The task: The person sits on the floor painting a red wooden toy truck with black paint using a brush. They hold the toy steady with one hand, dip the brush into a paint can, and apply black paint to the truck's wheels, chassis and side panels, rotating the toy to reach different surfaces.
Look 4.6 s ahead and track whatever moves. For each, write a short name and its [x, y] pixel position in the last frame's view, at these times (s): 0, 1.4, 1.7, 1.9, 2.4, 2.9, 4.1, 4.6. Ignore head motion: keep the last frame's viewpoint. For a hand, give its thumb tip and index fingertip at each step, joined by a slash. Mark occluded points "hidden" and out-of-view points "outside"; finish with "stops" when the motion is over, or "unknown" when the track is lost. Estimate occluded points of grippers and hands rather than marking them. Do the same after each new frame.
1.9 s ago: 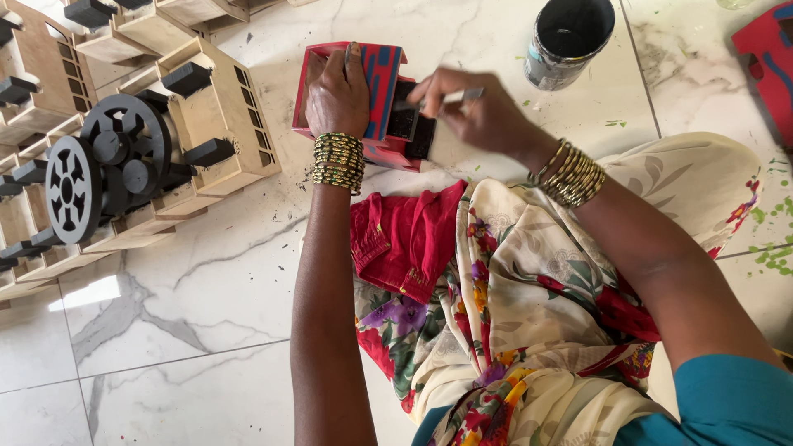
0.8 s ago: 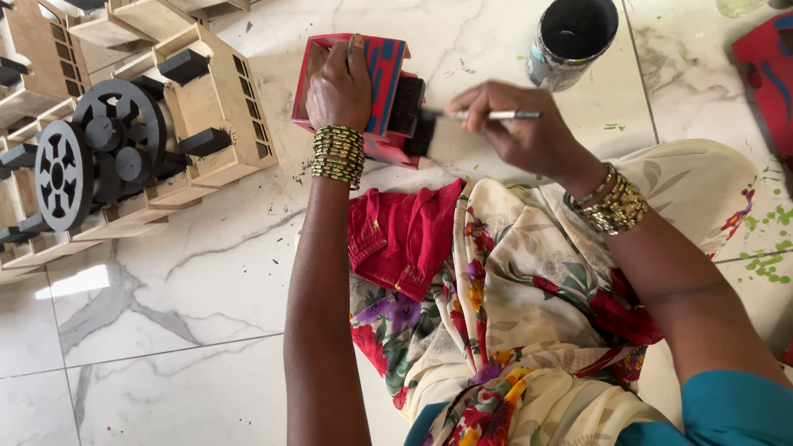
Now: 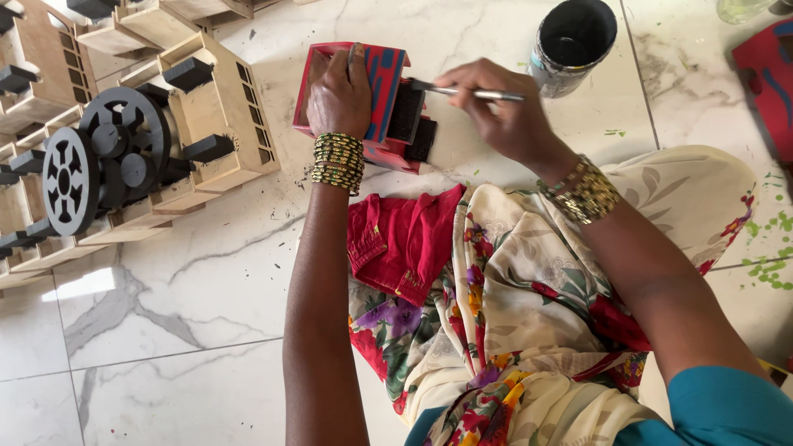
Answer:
thin paintbrush: [467, 92] [471, 120] [458, 111] [449, 134] [429, 203] [435, 196] [427, 204] [420, 193]
right hand: [454, 88]/[465, 102] [458, 117]/[465, 125] [440, 112]/[449, 117] [430, 137]/[439, 145] [441, 223]/[447, 225] [448, 215]/[452, 218] [433, 215]/[437, 215] [425, 210]/[435, 210]

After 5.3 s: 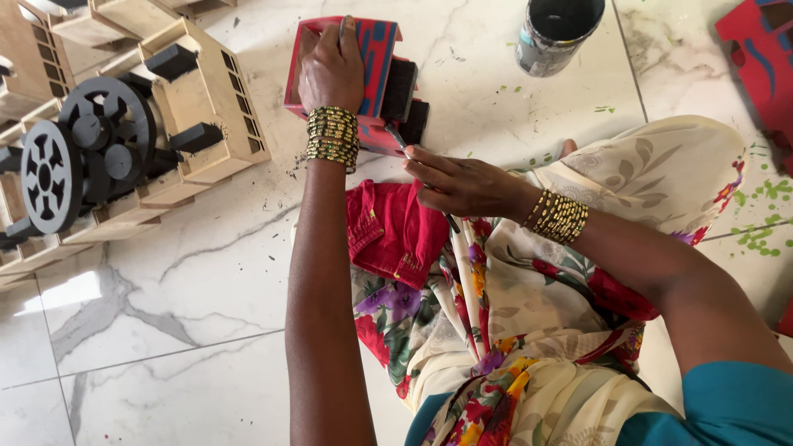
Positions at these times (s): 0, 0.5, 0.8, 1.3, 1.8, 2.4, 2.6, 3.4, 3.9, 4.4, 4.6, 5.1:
red wooden toy truck: [358, 85] [359, 84] [360, 85] [360, 84] [359, 83] [359, 83] [359, 84] [359, 84] [350, 81] [365, 68] [369, 59] [373, 55]
thin paintbrush: [423, 175] [428, 171] [441, 160] [460, 89] [439, 113] [471, 105] [465, 101] [446, 164] [514, 75] [481, 84] [479, 94] [480, 95]
left hand: [348, 23]/[346, 38] [348, 22]/[346, 41] [348, 23]/[348, 43] [348, 23]/[346, 43] [348, 23]/[347, 45] [347, 22]/[345, 41] [346, 23]/[346, 47] [347, 24]/[345, 42] [356, 19]/[349, 55] [367, 25]/[356, 40] [370, 23]/[359, 43] [372, 18]/[365, 36]
right hand: [431, 188]/[434, 188] [436, 192]/[444, 192] [447, 161]/[447, 169] [440, 87]/[450, 98] [425, 113]/[435, 119] [463, 104]/[472, 113] [454, 98]/[463, 113] [455, 177]/[465, 184] [504, 76]/[520, 70] [472, 91]/[486, 86] [467, 98]/[480, 95] [470, 100]/[482, 96]

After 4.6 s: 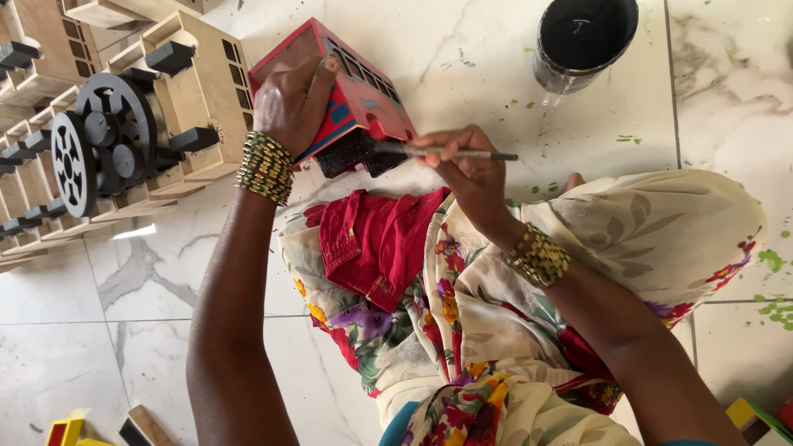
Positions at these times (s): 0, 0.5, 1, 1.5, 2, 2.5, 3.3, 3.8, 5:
thin paintbrush: [446, 152] [450, 149] [439, 141] [437, 141] [437, 168] [416, 171] [445, 134] [449, 143] [435, 175]
left hand: [331, 64]/[327, 78] [331, 62]/[331, 72] [332, 64]/[327, 80] [333, 63]/[330, 76] [333, 62]/[330, 71] [335, 66]/[329, 78] [335, 63]/[328, 75] [330, 63]/[330, 72] [320, 15]/[325, 47]
right hand: [433, 155]/[446, 154] [439, 154]/[452, 151] [426, 145]/[440, 142] [424, 146]/[437, 144] [429, 167]/[438, 177] [414, 170]/[415, 178] [432, 138]/[447, 135] [440, 145]/[454, 144] [424, 174]/[424, 180]

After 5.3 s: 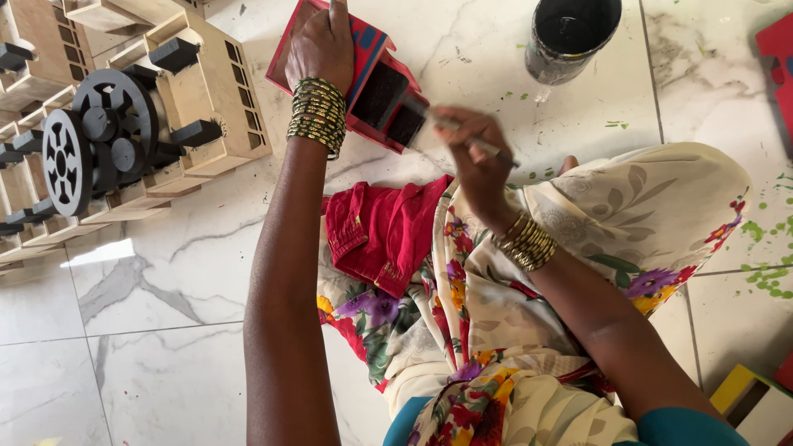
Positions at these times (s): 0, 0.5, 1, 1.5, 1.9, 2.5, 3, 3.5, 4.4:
thin paintbrush: [461, 133] [417, 155] [412, 135] [405, 156] [391, 184] [427, 173] [442, 171] [447, 162] [400, 171]
left hand: [337, 0]/[339, 37] outside/[343, 28] [353, 11]/[353, 21] [349, 7]/[348, 30] [348, 6]/[349, 29] [348, 7]/[345, 24] [344, 9]/[341, 28] [343, 10]/[338, 28] [346, 6]/[343, 22]
right hand: [445, 128]/[453, 131] [412, 148]/[409, 160] [407, 135]/[408, 142] [415, 161]/[404, 164] [387, 192]/[393, 189] [441, 191]/[438, 195] [432, 175]/[437, 177] [441, 161]/[448, 167] [403, 169]/[396, 173]

